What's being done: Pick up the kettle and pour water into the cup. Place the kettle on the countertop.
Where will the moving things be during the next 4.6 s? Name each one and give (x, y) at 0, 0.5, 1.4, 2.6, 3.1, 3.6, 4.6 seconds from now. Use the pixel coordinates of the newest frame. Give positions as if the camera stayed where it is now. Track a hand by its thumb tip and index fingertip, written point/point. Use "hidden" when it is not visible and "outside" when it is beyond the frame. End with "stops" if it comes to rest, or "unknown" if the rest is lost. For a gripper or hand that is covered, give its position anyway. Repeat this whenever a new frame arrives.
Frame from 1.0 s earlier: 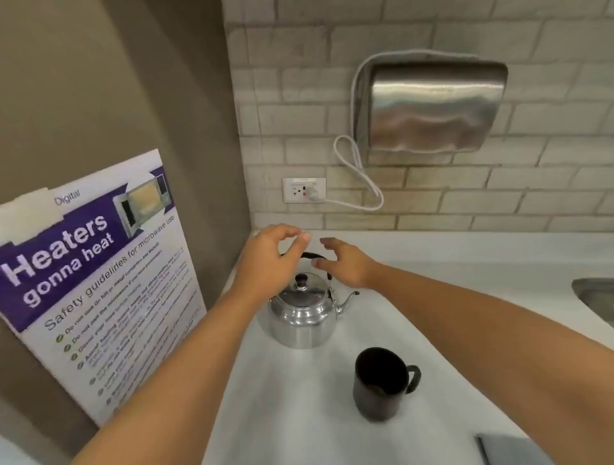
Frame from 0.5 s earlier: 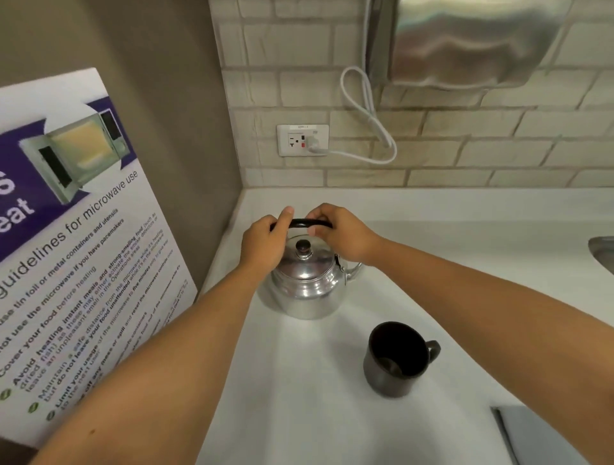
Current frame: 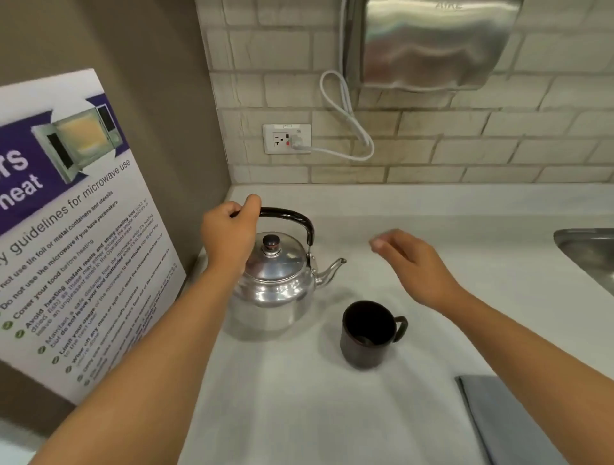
silver kettle with black handle: (272, 283) (270, 312) (271, 285) (276, 305) (285, 289) (288, 255) (285, 265)
left hand: (253, 203)/(248, 229) (268, 220)/(257, 249) (321, 196)/(296, 217) (283, 213)/(271, 238) (257, 195)/(236, 218) (268, 194)/(261, 214) (266, 206)/(268, 207)
right hand: (375, 240)/(370, 247) (396, 304)/(394, 334) (397, 303)/(398, 335) (395, 304)/(397, 334) (391, 272)/(396, 291) (298, 208)/(301, 208) (299, 206)/(305, 208)

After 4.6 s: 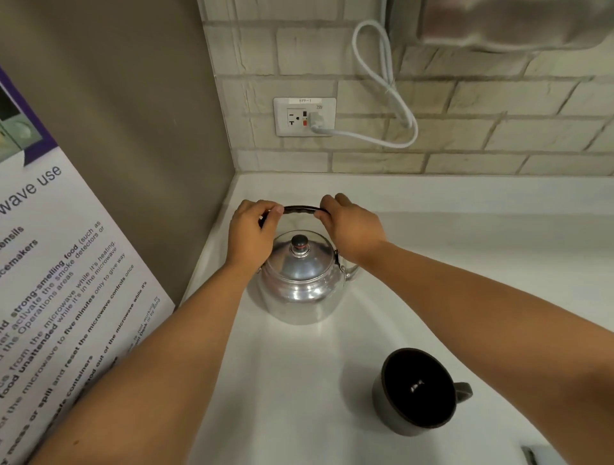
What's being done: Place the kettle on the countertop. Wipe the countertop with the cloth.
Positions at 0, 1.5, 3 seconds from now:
gray folded cloth: (543, 456) (542, 435) (308, 401)
left hand: (278, 208)/(281, 209) (337, 437)/(316, 387) outside/(316, 415)
right hand: (320, 209)/(327, 210) outside/(541, 441) outside/(480, 443)

